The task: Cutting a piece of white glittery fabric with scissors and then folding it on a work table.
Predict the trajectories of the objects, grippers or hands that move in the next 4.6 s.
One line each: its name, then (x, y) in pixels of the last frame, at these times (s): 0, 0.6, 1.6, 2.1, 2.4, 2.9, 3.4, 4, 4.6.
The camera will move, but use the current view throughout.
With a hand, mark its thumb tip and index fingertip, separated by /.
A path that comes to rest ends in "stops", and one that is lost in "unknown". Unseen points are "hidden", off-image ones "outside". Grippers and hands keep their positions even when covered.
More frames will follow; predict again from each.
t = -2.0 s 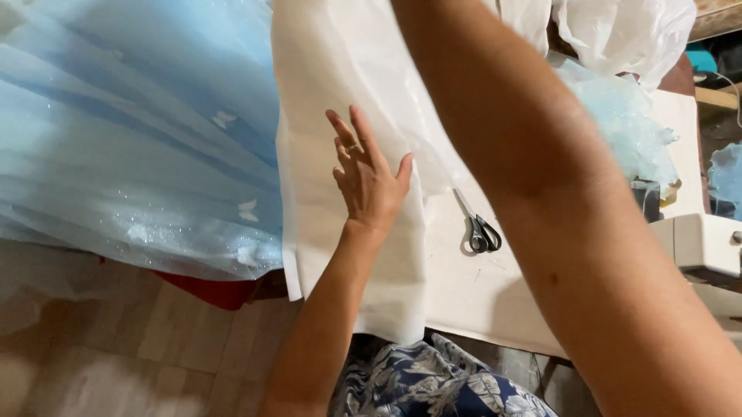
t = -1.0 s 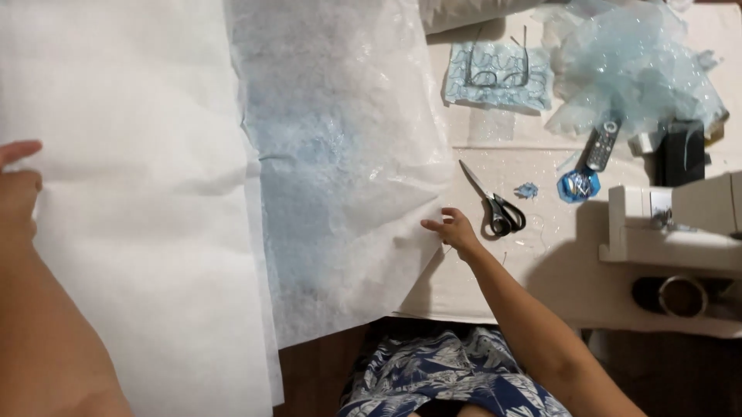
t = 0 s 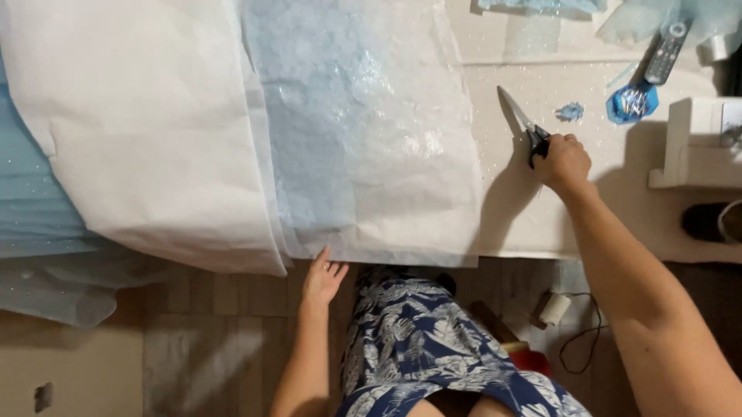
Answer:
large white fabric sheet: (243, 133) (247, 152) (249, 154) (249, 164) (246, 160) (247, 147) (246, 136) (244, 115) (245, 99)
black-handled scissors: (530, 131) (389, 328) (310, 338) (310, 332) (308, 328) (297, 308) (295, 272) (279, 230) (270, 189)
left hand: (329, 247)/(330, 247) (304, 261)/(308, 263) (293, 274)/(298, 278) (300, 281)/(301, 292) (300, 281)/(302, 288) (304, 281)/(305, 287) (294, 277)/(298, 296) (301, 282)/(303, 277) (300, 285)/(300, 280)
right hand: (539, 158)/(552, 145) (381, 354)/(385, 355) (293, 356)/(306, 370) (292, 351)/(307, 361) (293, 348)/(307, 359) (276, 329)/(290, 342) (276, 292)/(290, 312) (262, 246)/(281, 262) (249, 202)/(272, 221)

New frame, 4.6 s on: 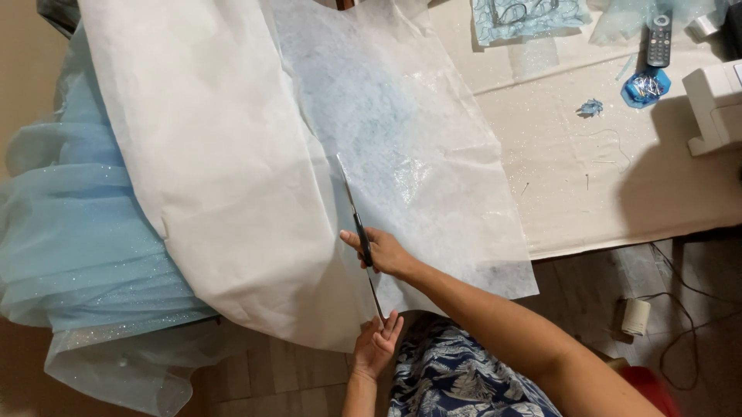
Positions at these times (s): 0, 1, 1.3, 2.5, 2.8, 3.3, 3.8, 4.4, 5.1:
large white fabric sheet: (301, 162) (303, 162) (295, 178) (345, 192) (347, 196) (343, 192) (345, 196) (345, 196) (325, 196)
black-handled scissors: (357, 218) (447, 226) (547, 128) (527, 107) (528, 107) (523, 108) (522, 104) (523, 100) (518, 105)
left hand: (377, 323)/(376, 318) (389, 311)/(380, 315) (380, 341)/(376, 324) (502, 298)/(496, 301) (500, 300)/(494, 304) (500, 293)/(489, 296) (501, 296)/(489, 298) (503, 296)/(491, 299) (498, 306)/(493, 311)
right hand: (341, 232)/(359, 249) (451, 245)/(447, 240) (558, 152)/(573, 144) (551, 114)/(553, 108) (549, 115)/(557, 107) (546, 118)/(554, 115) (542, 113)/(553, 110) (543, 110)/(553, 106) (538, 113)/(551, 105)

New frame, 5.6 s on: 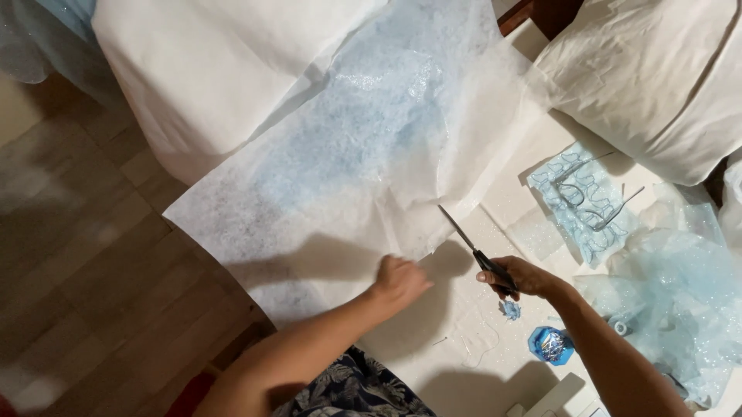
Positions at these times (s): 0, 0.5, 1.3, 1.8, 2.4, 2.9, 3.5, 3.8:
large white fabric sheet: (301, 93) (305, 97) (310, 95) (310, 83) (303, 64) (296, 46) (298, 42) (290, 37)
black-handled scissors: (478, 254) (476, 247) (470, 227) (462, 214) (430, 174) (407, 147) (390, 125) (396, 122)
left hand: (422, 282)/(407, 284) (445, 252)/(442, 263) (455, 263)/(451, 275) (463, 273)/(457, 284) (451, 282)/(452, 293) (435, 290)/(442, 305) (426, 307)/(425, 317) (431, 337)/(416, 333)
right hand: (474, 278)/(488, 287) (474, 268)/(486, 282) (464, 252)/(478, 263) (454, 239)/(469, 249) (424, 202)/(448, 208) (402, 174)/(435, 184) (390, 153)/(421, 172) (397, 150)/(422, 165)

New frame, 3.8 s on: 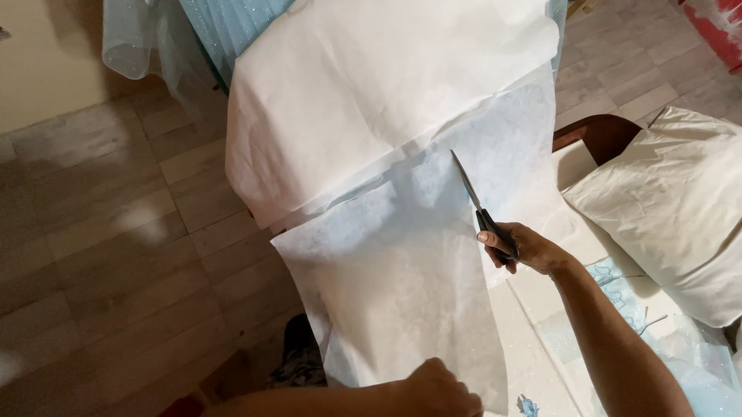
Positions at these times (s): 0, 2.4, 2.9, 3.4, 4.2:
black-handled scissors: (480, 211) (465, 161) (515, 164) (482, 338) (502, 299)
small translucent white fabric piece: hidden hidden (336, 279) (448, 386) (481, 386)
right hand: (477, 236)/(494, 253) (469, 171)/(476, 166) (512, 192)/(511, 178) (467, 361)/(482, 358) (474, 372)/(474, 349)

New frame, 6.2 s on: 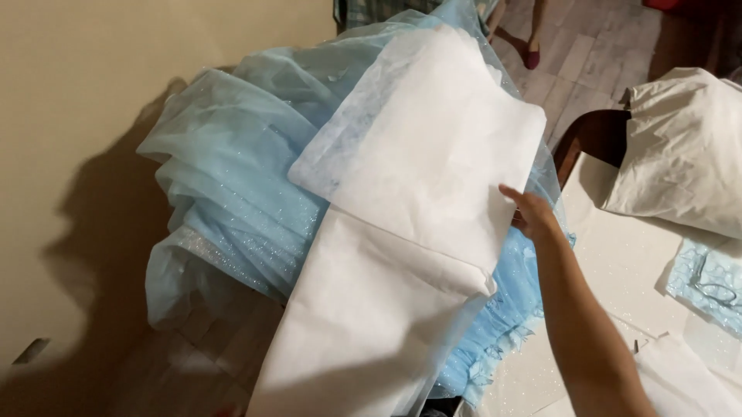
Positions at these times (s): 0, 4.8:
large white fabric sheet: (400, 226) outside
right hand: (500, 184)/(511, 194) outside

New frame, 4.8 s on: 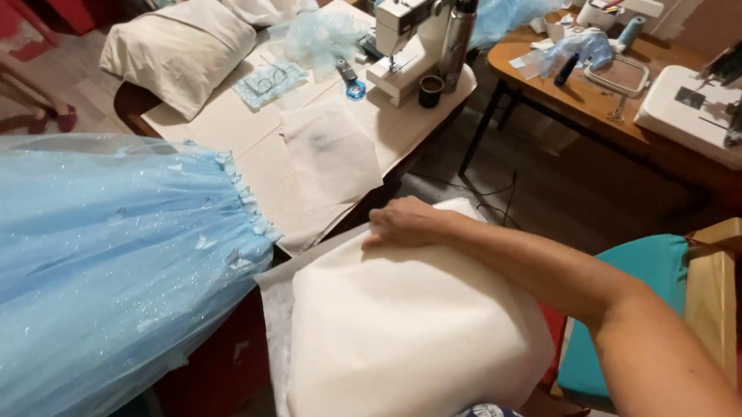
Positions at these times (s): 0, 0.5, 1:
large white fabric sheet: (406, 319) (414, 370) (416, 392)
right hand: (357, 244)/(383, 231) (357, 322)/(380, 313) (364, 378)/(341, 353)

